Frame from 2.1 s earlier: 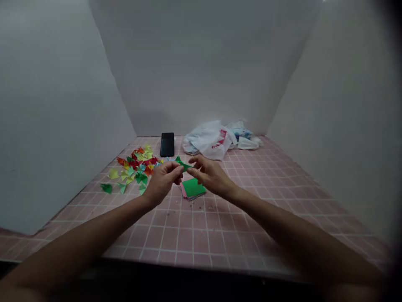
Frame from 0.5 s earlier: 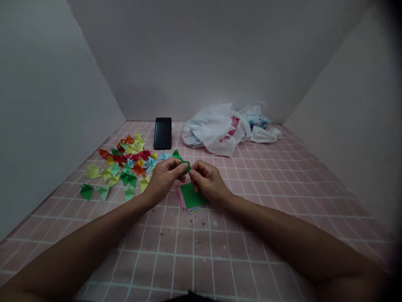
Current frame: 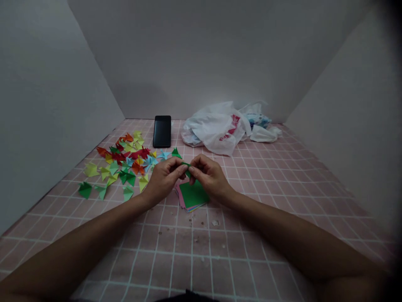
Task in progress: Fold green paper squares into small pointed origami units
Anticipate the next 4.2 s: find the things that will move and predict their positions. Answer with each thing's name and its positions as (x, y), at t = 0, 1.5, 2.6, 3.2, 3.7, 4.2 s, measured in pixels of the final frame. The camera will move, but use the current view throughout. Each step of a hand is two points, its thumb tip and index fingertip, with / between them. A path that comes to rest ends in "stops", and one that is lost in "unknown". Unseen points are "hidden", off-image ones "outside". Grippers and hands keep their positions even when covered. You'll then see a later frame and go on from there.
partly folded green origami paper: (188, 169) (189, 172) (191, 167) (176, 172) (180, 173) (188, 166)
left hand: (189, 167)/(186, 170) (190, 166)/(186, 172) (188, 169)/(187, 165) (189, 166)/(189, 169) (194, 178)/(191, 183) (188, 166)/(185, 166)
right hand: (186, 169)/(192, 171) (191, 169)/(191, 167) (193, 164)/(196, 169) (190, 168)/(190, 172) (185, 174)/(184, 174) (190, 165)/(194, 168)

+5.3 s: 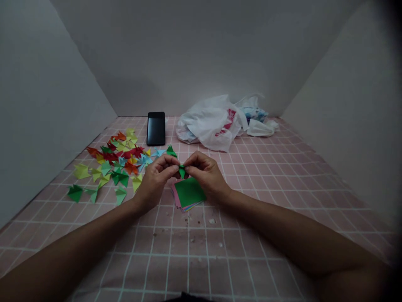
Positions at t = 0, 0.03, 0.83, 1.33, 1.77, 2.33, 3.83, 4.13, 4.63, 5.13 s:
left hand: (180, 165)/(179, 164) (180, 164)/(179, 163) (185, 169)/(182, 168) (184, 170)/(182, 170) (180, 167)/(180, 171) (182, 164)/(179, 172) (184, 165)/(179, 173) (181, 162)/(176, 171) (183, 163)/(176, 173) (185, 166)/(182, 171)
right hand: (185, 169)/(186, 167) (185, 169)/(186, 168) (184, 171)/(183, 167) (186, 170)/(186, 171) (186, 170)/(186, 172) (180, 166)/(185, 170) (177, 172)/(186, 178) (179, 172)/(186, 178) (181, 167)/(189, 176) (184, 165)/(191, 173)

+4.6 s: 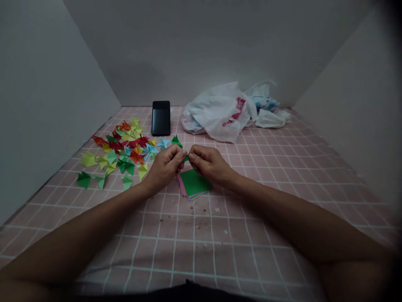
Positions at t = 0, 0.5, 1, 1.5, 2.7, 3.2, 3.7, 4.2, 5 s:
left hand: (191, 151)/(182, 163) (192, 155)/(188, 161) (192, 156)/(189, 157) (190, 154)/(183, 151) (192, 156)/(183, 152) (190, 156)/(183, 154) (188, 155)/(182, 154) (187, 157)/(184, 155) (185, 158)/(187, 157)
right hand: (187, 156)/(195, 165) (191, 154)/(198, 163) (190, 150)/(194, 154) (190, 151)/(193, 154) (192, 156)/(191, 157) (193, 153)/(194, 156) (191, 155)/(190, 156) (192, 157)/(193, 159) (196, 159)/(193, 161)

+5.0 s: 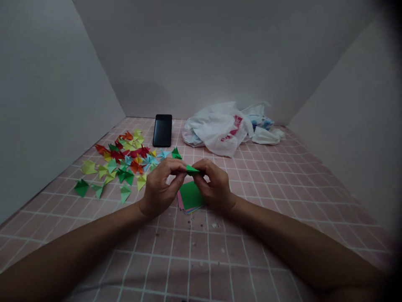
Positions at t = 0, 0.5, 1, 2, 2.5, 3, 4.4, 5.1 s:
partly folded green origami paper: (192, 170) (190, 169) (188, 168) (186, 165) (185, 164) (185, 166) (186, 171) (188, 171)
right hand: (196, 172)/(192, 175) (194, 171)/(189, 173) (192, 171)/(184, 171) (192, 166)/(193, 162) (190, 166)/(192, 165) (185, 169)/(191, 172) (187, 173)/(190, 174) (191, 171)/(191, 174)

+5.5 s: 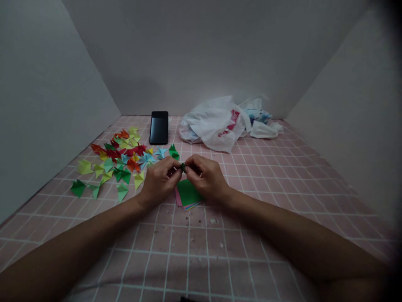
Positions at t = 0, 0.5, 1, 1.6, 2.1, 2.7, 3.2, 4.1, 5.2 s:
left hand: (179, 168)/(180, 172) (180, 168)/(181, 172) (182, 163)/(177, 163) (183, 163)/(177, 162) (185, 164)/(178, 163) (184, 164)/(180, 163) (187, 169)/(182, 161) (186, 169)/(182, 164) (180, 166)/(179, 166)
right hand: (187, 168)/(187, 173) (186, 164)/(190, 163) (187, 161)/(192, 162) (186, 159)/(192, 164) (182, 165)/(188, 164) (182, 168)/(188, 163) (184, 169)/(188, 165) (185, 170)/(187, 169) (184, 170)/(188, 173)

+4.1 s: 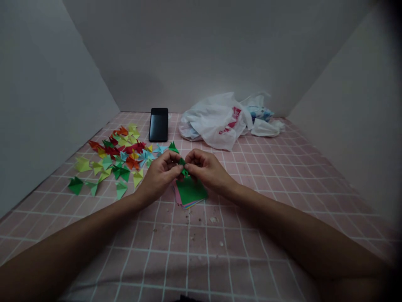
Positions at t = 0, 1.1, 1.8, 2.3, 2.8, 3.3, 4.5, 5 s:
left hand: (186, 167)/(182, 162) (180, 164)/(179, 163) (180, 164)/(172, 158) (187, 166)/(180, 158) (185, 167)/(180, 164) (187, 167)/(182, 162) (190, 169)/(186, 170) (192, 172)/(186, 172)

